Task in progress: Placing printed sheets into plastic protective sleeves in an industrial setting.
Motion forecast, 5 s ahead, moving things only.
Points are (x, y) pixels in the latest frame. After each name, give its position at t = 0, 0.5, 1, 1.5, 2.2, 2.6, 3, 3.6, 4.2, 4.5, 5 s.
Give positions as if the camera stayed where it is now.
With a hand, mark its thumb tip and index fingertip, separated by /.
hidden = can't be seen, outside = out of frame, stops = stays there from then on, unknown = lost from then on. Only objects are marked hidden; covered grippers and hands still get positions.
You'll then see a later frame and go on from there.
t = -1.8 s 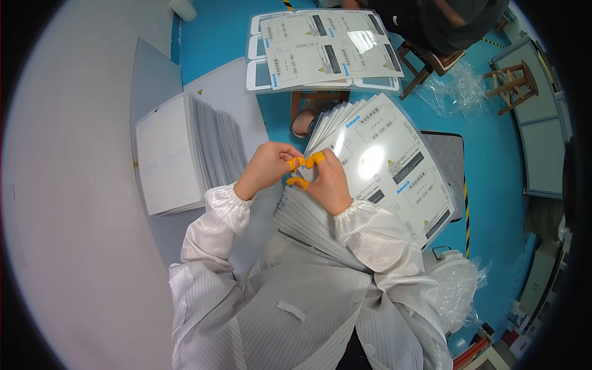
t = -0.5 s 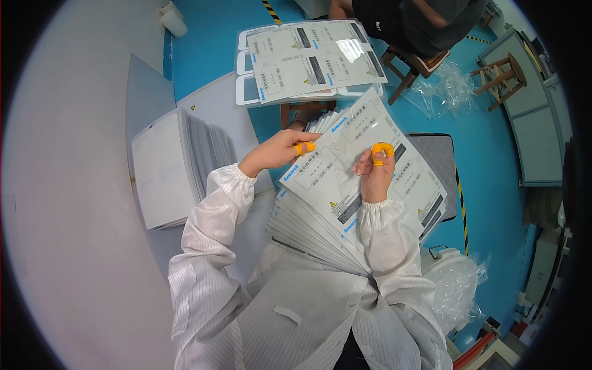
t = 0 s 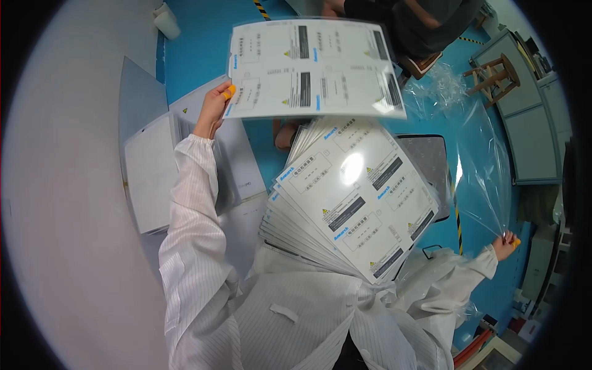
white printed label sheet: (361, 192) (361, 192) (358, 176) (355, 175) (354, 178) (357, 178) (307, 59) stops
white printed label sheet: hidden hidden hidden hidden hidden hidden (358, 191) (358, 191) (357, 178) stops
bunch of clear plastic film: (483, 176) (462, 213) (391, 189) (387, 189) (406, 186) (409, 185) (487, 182) (442, 196) (386, 189) (388, 186) (399, 185)
left hand: (233, 89)/(240, 83) (238, 85)/(236, 82) (276, 176)/(278, 170) (273, 176)/(276, 175) (270, 181)/(280, 169) (310, 145)/(320, 139) (231, 78)/(233, 72) (259, 109)/(257, 101) (273, 181)/(276, 179) (273, 181)/(278, 177) (269, 179)/(281, 166)
right hand: (517, 236)/(514, 238) (537, 261)/(531, 260) (296, 187)/(307, 173) (291, 182)/(300, 173) (376, 155)/(372, 150) (375, 157)/(371, 153) (526, 238)/(522, 241) (516, 233)/(510, 221) (276, 198)/(289, 184) (295, 184)/(303, 172) (373, 156)/(367, 152)

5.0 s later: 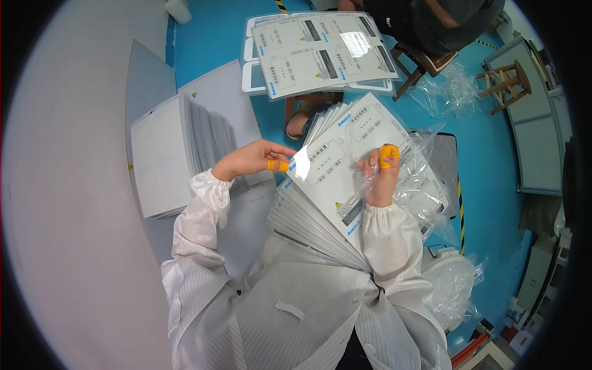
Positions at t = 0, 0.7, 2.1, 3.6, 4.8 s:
white printed label sheet: (368, 172) (346, 79) (326, 50) hidden hidden
white printed label sheet: hidden (370, 194) (370, 171) (349, 84) (325, 45)
white printed label sheet: hidden hidden hidden (372, 196) (363, 177)
bunch of clear plastic film: (413, 183) (484, 172) (394, 189) (475, 173) (415, 199)
left hand: (283, 167)/(295, 155) (259, 71)/(265, 64) (283, 180)/(291, 173) (259, 77)/(264, 70) (283, 181)/(287, 178)
right hand: (389, 152)/(383, 147) (516, 235)/(512, 239) (281, 202)/(297, 184) (511, 229)/(507, 232) (308, 201)/(315, 189)

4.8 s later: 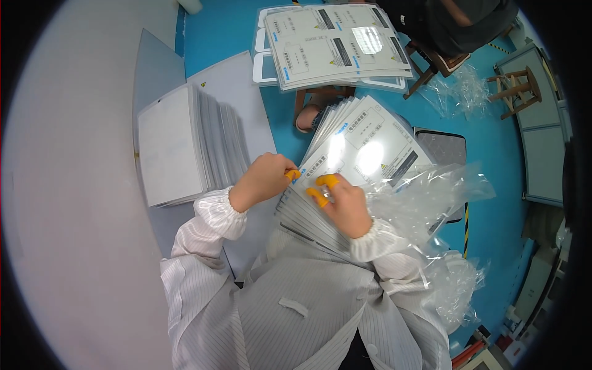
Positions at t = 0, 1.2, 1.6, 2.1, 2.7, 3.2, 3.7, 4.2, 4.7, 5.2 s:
white printed label sheet: (372, 174) (374, 172) (371, 173) (362, 147) (340, 41) (342, 50) stops
bunch of clear plastic film: (423, 199) (407, 191) (429, 198) (454, 192) (484, 239) (467, 207) (416, 195) (409, 198) (407, 198) (414, 199)
left hand: (290, 174)/(294, 172) (290, 179)/(298, 173) (285, 180)/(299, 167) (288, 102)/(294, 97) (273, 49)/(274, 46) (291, 131)/(293, 125) (290, 178)/(297, 172) (287, 179)/(294, 174) stops
right hand: (315, 195)/(322, 184) (304, 192)/(310, 185) (408, 160)/(399, 159) (489, 187)/(483, 189) (526, 277)/(522, 273) (392, 225)/(398, 214) (294, 204)/(306, 190) (290, 202)/(305, 188) (293, 199)/(304, 188) (304, 190)/(314, 178)

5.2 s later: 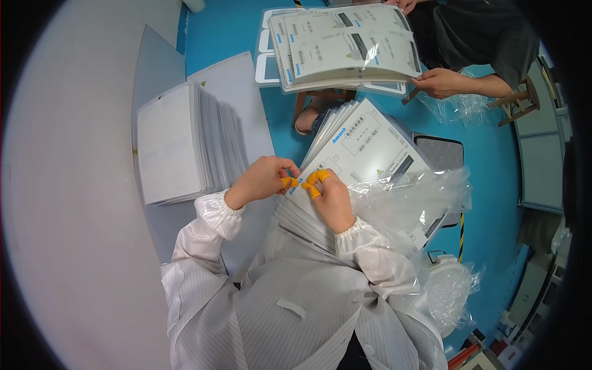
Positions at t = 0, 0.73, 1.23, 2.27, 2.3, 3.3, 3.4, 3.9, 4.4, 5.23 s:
white printed label sheet: (372, 179) (371, 180) (371, 175) (330, 25) (330, 28) hidden hidden hidden hidden hidden
white printed label sheet: hidden hidden hidden (369, 187) (369, 187) (369, 187) (369, 187) (371, 180) (367, 186) (364, 161)
bunch of clear plastic film: (412, 203) (440, 196) (458, 198) (462, 235) (462, 234) (423, 215) (419, 215) (413, 208) (408, 209) (463, 216)
left hand: (289, 183)/(296, 180) (284, 184)/(297, 169) (306, 158)/(315, 146) (266, 57)/(269, 51) (269, 58)/(271, 52) (281, 191)/(287, 186) (283, 194)/(288, 186) (283, 191)/(292, 184) (277, 200)/(294, 182) (299, 107)/(308, 105)
right hand: (304, 193)/(314, 181) (432, 164)/(422, 158) (429, 168)/(421, 168) (502, 255)/(497, 255) (503, 254)/(498, 254) (317, 203)/(323, 193) (307, 207)/(316, 195) (302, 192)/(317, 182) (307, 204)/(306, 196) (480, 216)/(474, 217)

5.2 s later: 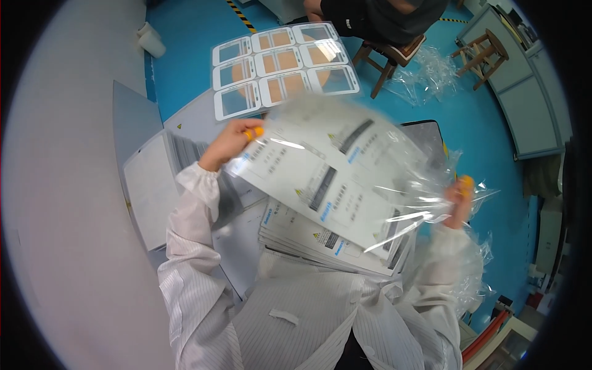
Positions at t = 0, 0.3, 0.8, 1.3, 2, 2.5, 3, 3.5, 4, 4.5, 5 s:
white printed label sheet: (335, 166) (281, 53) (289, 58) (286, 60) stops
bunch of clear plastic film: (442, 196) (476, 250) (447, 282) (443, 269) stops
bunch of clear plastic film: hidden hidden hidden hidden hidden hidden hidden hidden hidden (299, 191) (329, 173)
left hand: (259, 131)/(268, 127) (220, 87)/(226, 81) (233, 83)/(237, 82) (226, 97)/(222, 91) (260, 222)/(265, 214) (260, 221)/(259, 212) (261, 225)/(261, 215) (265, 213)/(268, 206) (264, 205)/(268, 200) (257, 211)/(265, 198) (282, 174)/(292, 161)
right hand: (469, 189)/(463, 191) (503, 270)/(509, 268) (435, 277)/(437, 270) (447, 244)/(441, 236) (284, 231)/(288, 221) (294, 218)/(301, 211) (294, 220)/(299, 213) (285, 226)/(292, 214) (278, 219)/(280, 208) (314, 189)/(310, 185) (365, 162)/(357, 159)

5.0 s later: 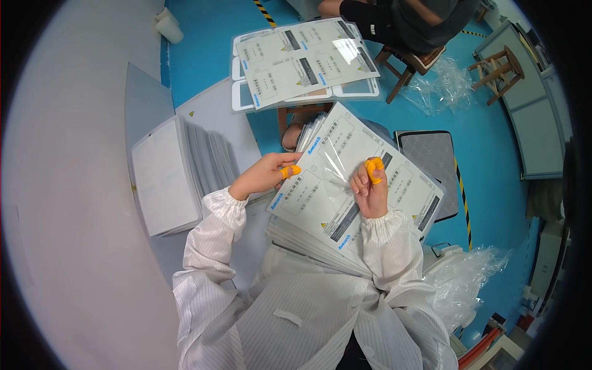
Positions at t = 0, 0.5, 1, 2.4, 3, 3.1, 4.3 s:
white printed label sheet: (356, 187) (319, 67) (302, 57) (300, 57) (300, 57) (300, 57) hidden
white printed label sheet: hidden (358, 201) (358, 201) (357, 192) (355, 191) (356, 191) (303, 52)
bunch of clear plastic film: (342, 174) (487, 180) (465, 202) (381, 193) (390, 186) (395, 186) (467, 210)
left hand: (294, 172)/(305, 159) (242, 90)/(247, 82) (247, 79)/(235, 76) (272, 206)/(277, 203) (266, 215)/(279, 194) (265, 213)/(282, 192) (249, 79)/(244, 75)
right hand: (379, 167)/(371, 163) (516, 246)/(511, 250) (526, 249)/(521, 249) (287, 214)/(298, 202) (360, 176)/(357, 169) (378, 171)/(373, 165) (522, 247)/(516, 251)

